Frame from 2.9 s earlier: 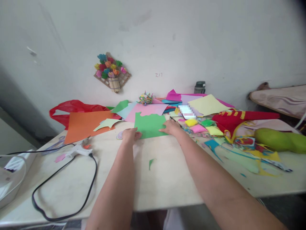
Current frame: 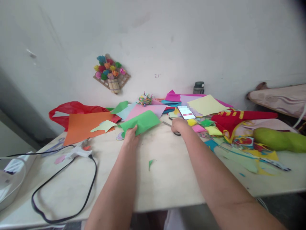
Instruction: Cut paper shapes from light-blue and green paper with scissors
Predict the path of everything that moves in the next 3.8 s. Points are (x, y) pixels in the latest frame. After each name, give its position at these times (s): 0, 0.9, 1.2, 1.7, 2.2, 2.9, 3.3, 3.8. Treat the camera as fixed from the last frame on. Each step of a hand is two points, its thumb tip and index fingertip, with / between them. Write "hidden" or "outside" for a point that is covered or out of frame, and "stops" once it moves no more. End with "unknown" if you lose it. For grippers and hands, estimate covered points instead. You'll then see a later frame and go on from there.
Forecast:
green paper sheet: (142, 122) (137, 121) (136, 121) stops
black-handled scissors: (173, 128) (162, 122) (162, 117) (159, 130) (150, 131) stops
right hand: (174, 130)/(173, 125) (162, 123)/(162, 125) (158, 116)/(161, 119) (157, 130)/(157, 134) (146, 128)/(148, 135) (143, 126)/(145, 134) stops

